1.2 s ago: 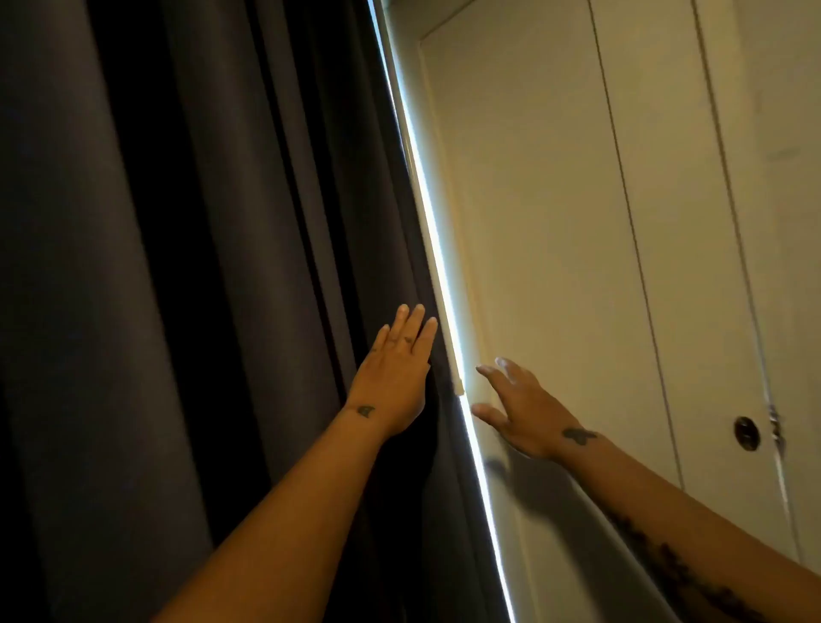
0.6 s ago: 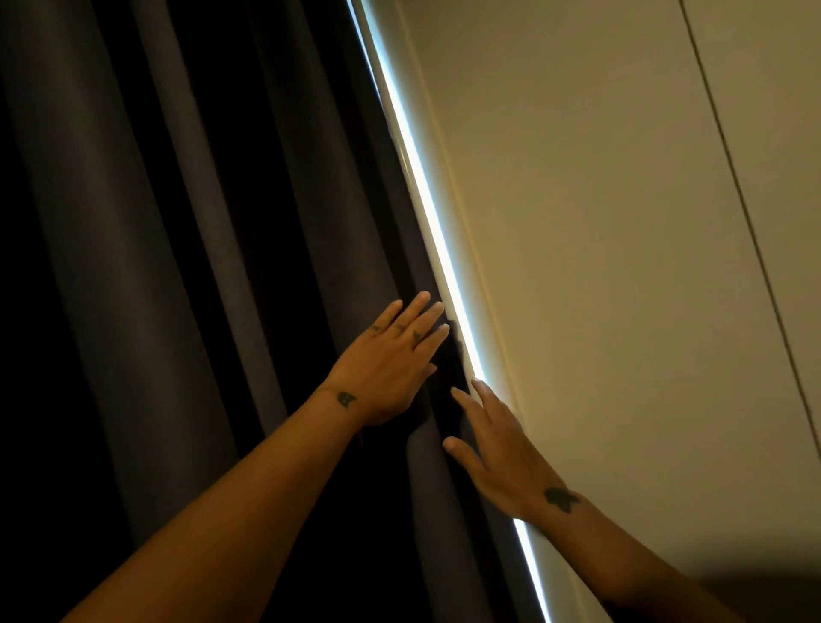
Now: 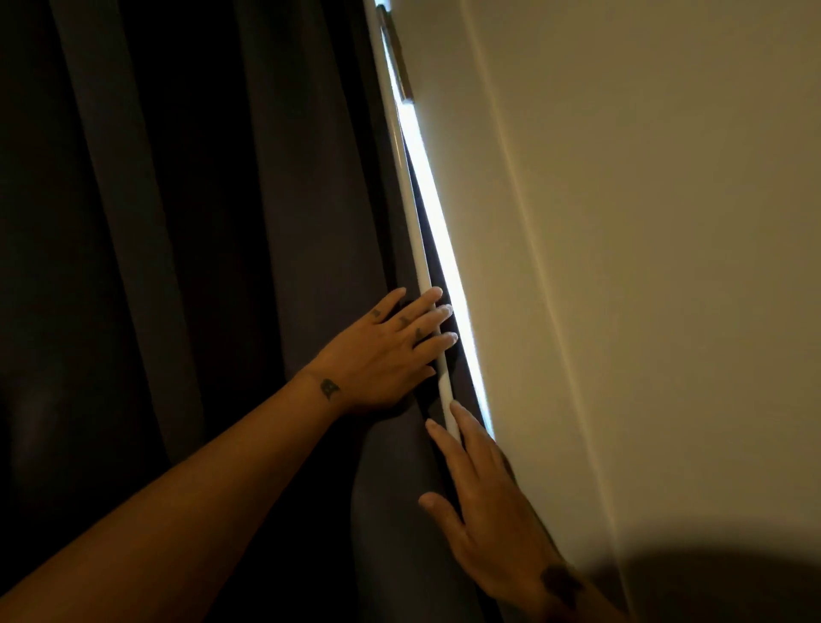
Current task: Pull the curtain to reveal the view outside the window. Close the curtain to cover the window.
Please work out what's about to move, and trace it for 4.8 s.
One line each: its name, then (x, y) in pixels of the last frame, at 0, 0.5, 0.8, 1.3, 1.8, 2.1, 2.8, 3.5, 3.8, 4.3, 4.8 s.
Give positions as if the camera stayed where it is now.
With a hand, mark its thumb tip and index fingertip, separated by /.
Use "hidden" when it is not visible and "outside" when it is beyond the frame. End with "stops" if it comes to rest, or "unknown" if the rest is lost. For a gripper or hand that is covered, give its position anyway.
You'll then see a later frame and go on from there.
dark gray curtain: (237, 308) (171, 345) (171, 335) (109, 318) outside outside outside hidden hidden hidden hidden
left hand: (435, 363)/(456, 324) (383, 378)/(395, 337) (407, 364)/(433, 302) (361, 371)/(349, 333) (309, 377)/(295, 348) (305, 351)/(259, 355) (156, 368)/(179, 309) unknown
right hand: (410, 492)/(432, 425) (409, 429)/(431, 375) (390, 453)/(406, 390) (346, 488)/(363, 406) (289, 489)/(327, 378) (222, 524)/(296, 395) (108, 581)/(225, 416) unknown

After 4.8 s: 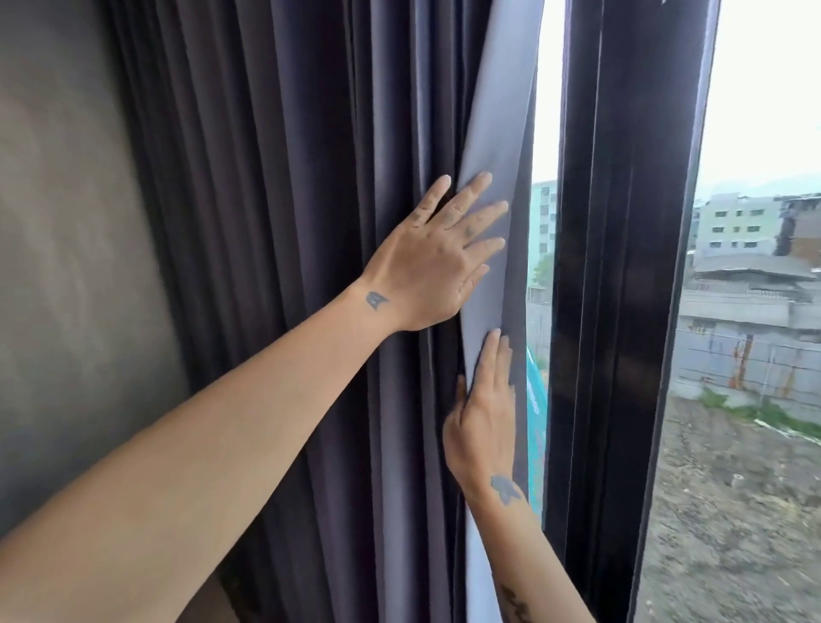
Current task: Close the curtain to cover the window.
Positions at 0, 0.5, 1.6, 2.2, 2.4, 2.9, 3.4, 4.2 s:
dark gray curtain: (346, 263) (341, 352) (245, 325) (222, 317) (208, 314) (186, 314) (190, 310) (176, 287)
left hand: (483, 260)/(496, 229) (424, 263)/(444, 225) (261, 273)/(273, 244) (246, 271)/(256, 245) (230, 269)/(239, 245) (199, 280)/(207, 258) (202, 279)/(211, 259) (193, 277)/(197, 260)
right hand: (467, 386)/(497, 329) (406, 359)/(435, 316) (259, 338)/(276, 308) (246, 326)/(261, 301) (232, 322)/(246, 298) (201, 324)/(215, 303) (206, 319)/(218, 300) (194, 312)/(206, 297)

